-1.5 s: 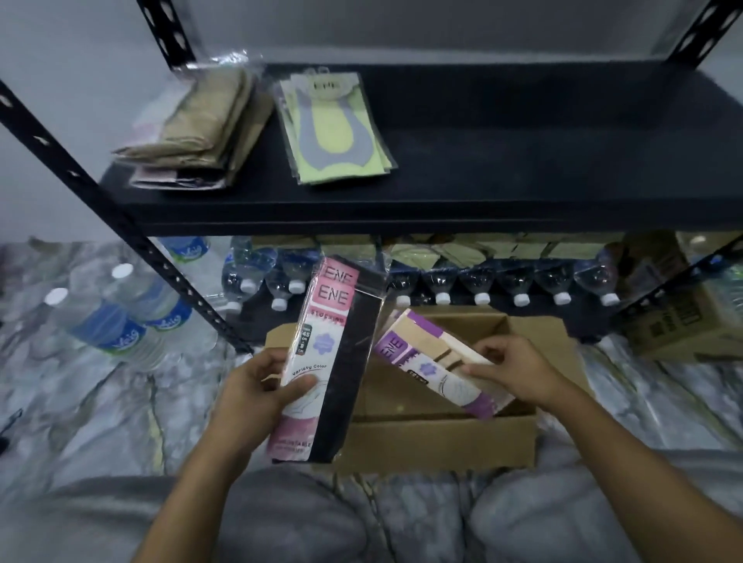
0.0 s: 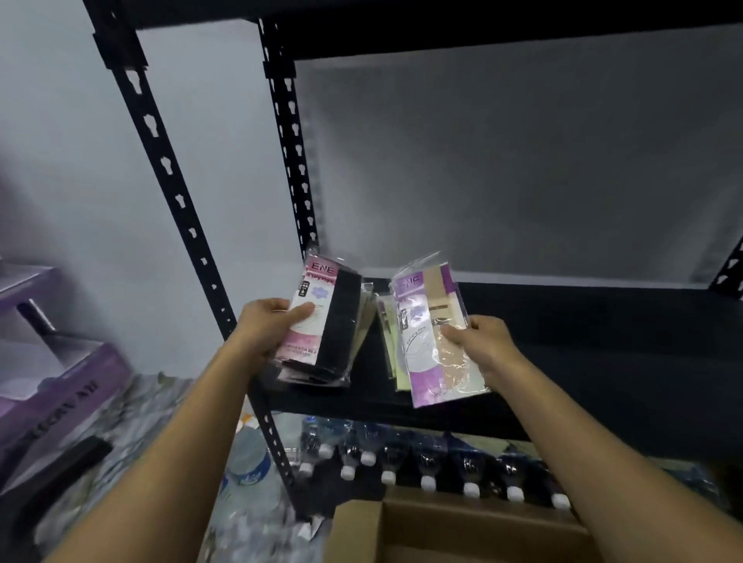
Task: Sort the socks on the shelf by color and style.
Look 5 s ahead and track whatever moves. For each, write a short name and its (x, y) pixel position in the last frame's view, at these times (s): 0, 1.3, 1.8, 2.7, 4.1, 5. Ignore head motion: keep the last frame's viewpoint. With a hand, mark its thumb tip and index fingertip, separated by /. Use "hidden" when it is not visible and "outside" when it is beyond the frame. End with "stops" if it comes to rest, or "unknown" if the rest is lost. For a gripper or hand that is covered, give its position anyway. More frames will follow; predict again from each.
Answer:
black socks pack with pink label: (322, 316) (325, 324) (325, 324) (329, 328) (526, 323) (631, 342)
beige socks pack with purple label: (435, 333) (421, 342) (422, 344) (423, 342) (656, 331) outside
left hand: (312, 308)/(305, 313) (321, 346)/(313, 331) (313, 378)/(301, 382) (300, 357)/(284, 364) (521, 391)/(511, 374) (643, 375)/(631, 367)
right hand: (440, 330)/(444, 333) (461, 372)/(471, 360) (456, 375)/(469, 369) (448, 372)/(460, 356) (688, 390)/(699, 369) outside

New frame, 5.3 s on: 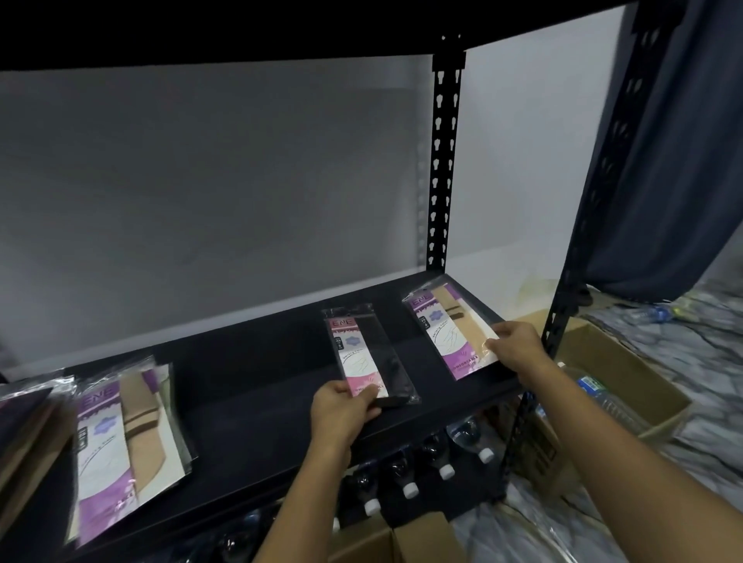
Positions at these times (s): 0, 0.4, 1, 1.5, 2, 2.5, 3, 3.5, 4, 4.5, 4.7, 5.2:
black socks pack with pink label: (16, 420) (16, 420) (16, 420) (16, 420) (16, 420) (16, 420) outside outside (67, 433) (144, 424) (164, 418) (205, 409)
beige socks pack with purple label: (125, 447) (125, 447) (125, 447) (125, 447) (125, 447) (125, 447) (108, 446) (113, 444) (179, 416) (243, 406) (265, 395) (309, 385)
left hand: (373, 387)/(366, 389) (394, 385)/(361, 385) (389, 389)/(364, 381) (362, 389)/(346, 389) (131, 435)/(125, 433) outside outside outside outside (92, 525)/(79, 509) (123, 518)/(106, 501) (181, 501)/(166, 487)
right hand: (491, 344)/(492, 332) (498, 346)/(498, 335) (494, 351)/(492, 350) (455, 358)/(462, 345) (279, 413)/(285, 401) (118, 467)/(160, 442) (120, 480)/(153, 444) (139, 453)/(148, 431) (209, 445)/(216, 418) (272, 440)/(281, 413) (291, 435)/(301, 414) (335, 427)/(346, 403)

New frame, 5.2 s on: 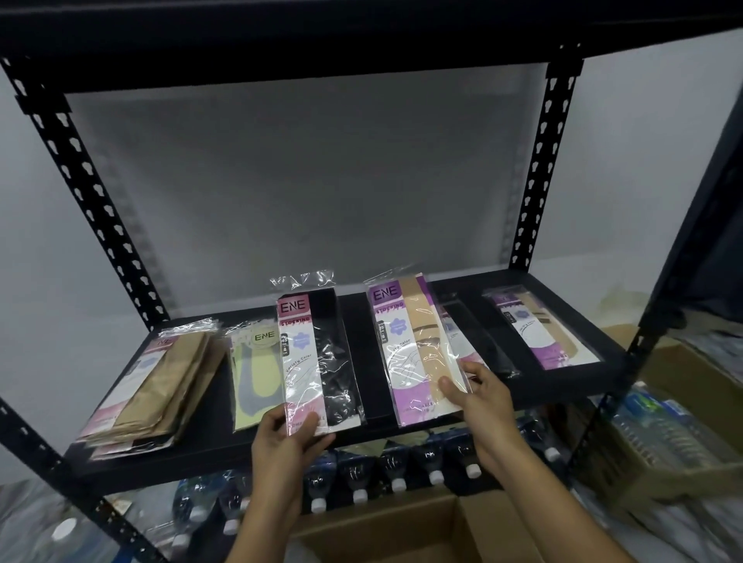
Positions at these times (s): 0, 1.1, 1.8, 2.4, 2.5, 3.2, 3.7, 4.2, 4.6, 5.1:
black socks pack with pink label: (317, 360) (454, 330) (461, 331) stops
beige socks pack with purple label: (414, 348) (545, 323) (547, 322) (541, 325) (510, 317) stops
beige socks pack with pink label: (151, 383) (151, 383) (151, 383) (151, 383) (151, 383) (151, 383) (151, 383) (161, 381) (158, 394) (213, 357)
gray liner socks on green card: (257, 374) (257, 374) (257, 374) (257, 374) (257, 374) (257, 374) (257, 374) (268, 371) (276, 371) (335, 349)
left hand: (315, 419)/(302, 407) (460, 362)/(447, 357) (488, 353)/(451, 351) (477, 353)/(447, 348) (454, 353)/(430, 344) (251, 357)/(239, 349) (132, 388)/(116, 380) (119, 406)/(86, 395) (103, 425)/(96, 419) (187, 403)/(172, 390)
right hand: (438, 384)/(448, 366) (572, 344)/(580, 333) (580, 335)/(588, 330) (576, 336)/(584, 322) (559, 332)/(561, 322) (313, 352)/(317, 344) (277, 379)/(296, 367) (281, 382)/(301, 368) (293, 373)/(309, 355) (359, 352)/(361, 339)

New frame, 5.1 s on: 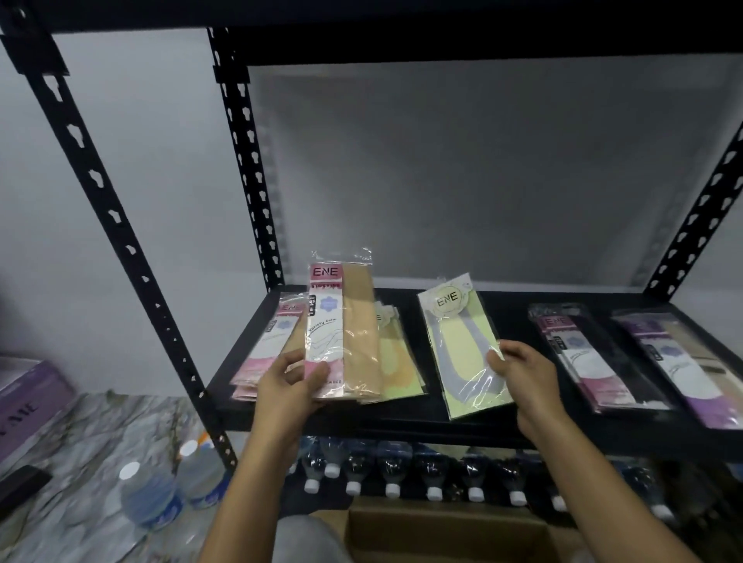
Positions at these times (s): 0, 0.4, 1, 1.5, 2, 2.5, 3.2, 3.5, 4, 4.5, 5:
beige socks pack with pink label: (342, 329) (421, 344) (469, 361) (430, 353) (446, 362) (452, 364) (442, 357) stops
gray liner socks on green card: (464, 346) (526, 347) (553, 361) (519, 364) (513, 366) (513, 368) (516, 380) stops
orange liner socks on green card: (397, 358) (397, 358) (397, 358) (397, 358) (397, 358) (397, 358) (397, 358) (397, 358) (350, 332) (351, 337) (354, 322)
left hand: (327, 369)/(312, 353) (409, 381)/(395, 367) (462, 389)/(447, 379) (421, 376)/(406, 371) (432, 378)/(409, 367) (437, 380)/(414, 369) (325, 344)/(322, 339) (284, 347)/(276, 336) (267, 359)/(254, 364) (274, 362)/(255, 361) (269, 359)/(253, 349)
right hand: (489, 354)/(492, 341) (552, 362)/(555, 350) (578, 371)/(578, 363) (539, 365)/(546, 361) (538, 371)/(545, 366) (533, 390)/(533, 376) (453, 366)/(455, 356) (398, 359)/(403, 350) (357, 351)/(383, 340) (374, 357)/(386, 351) (382, 349)/(393, 333)

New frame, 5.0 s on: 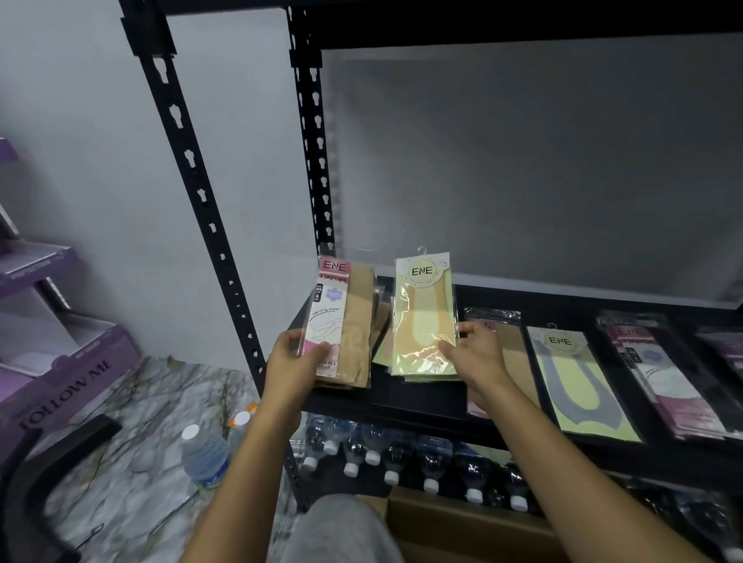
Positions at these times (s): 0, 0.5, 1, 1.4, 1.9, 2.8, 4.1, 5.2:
beige socks pack with pink label: (340, 322) (384, 311) (470, 312) (523, 322) (522, 345) (521, 366) (513, 386) (513, 386)
orange liner socks on green card: (423, 315) (480, 313) (590, 322) (650, 335) (625, 359) (591, 386) (594, 404) (594, 404)
black socks pack with pink label: hidden (327, 329) (327, 329) (327, 329) (327, 329) (327, 329) (346, 327) (363, 316)
pink liner socks on green card: (384, 348) (384, 348) (384, 348) (384, 348) (384, 348) (384, 348) (414, 330) (469, 310)
left hand: (328, 344)/(314, 332) (372, 354)/(356, 336) (452, 358)/(433, 337) (498, 368)/(481, 347) (502, 373)/(483, 359) (506, 379)/(476, 381) (336, 348)/(315, 354) (352, 354)/(334, 340)
right hand: (438, 345)/(450, 329) (498, 351)/(507, 335) (612, 370)/(622, 349) (671, 386)/(681, 364) (647, 394)/(656, 382) (629, 405)/(624, 381) (408, 350)/(434, 354) (491, 348)/(504, 335)

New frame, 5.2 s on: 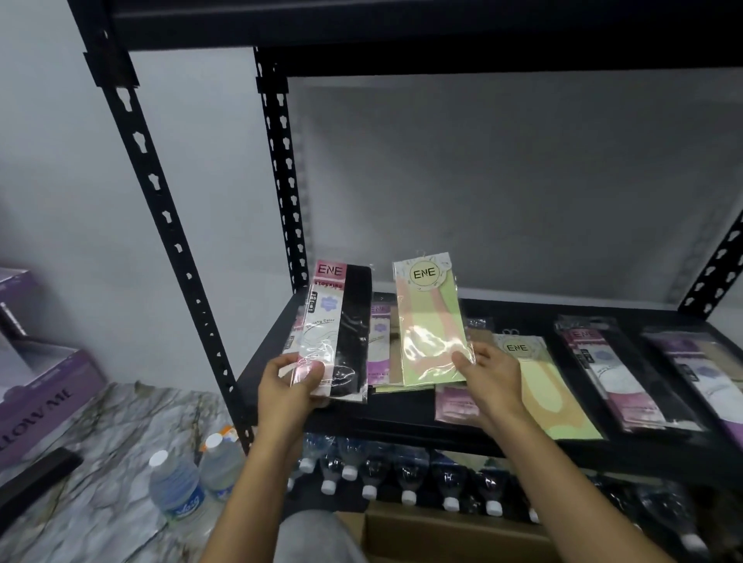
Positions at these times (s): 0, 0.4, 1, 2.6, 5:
black socks pack with pink label: (336, 330) (417, 321) (474, 319) (463, 343) (638, 373)
pink liner socks on green card: (431, 319) (523, 317) (587, 323) (551, 388) (554, 376)
left hand: (322, 367)/(304, 354) (408, 366)/(391, 353) (459, 372)/(441, 356) (448, 391)/(427, 370) (546, 376)/(537, 359)
right hand: (455, 354)/(467, 342) (554, 364)/(564, 348) (619, 376)/(624, 360) (587, 406)/(596, 395) (532, 409)/(529, 393)

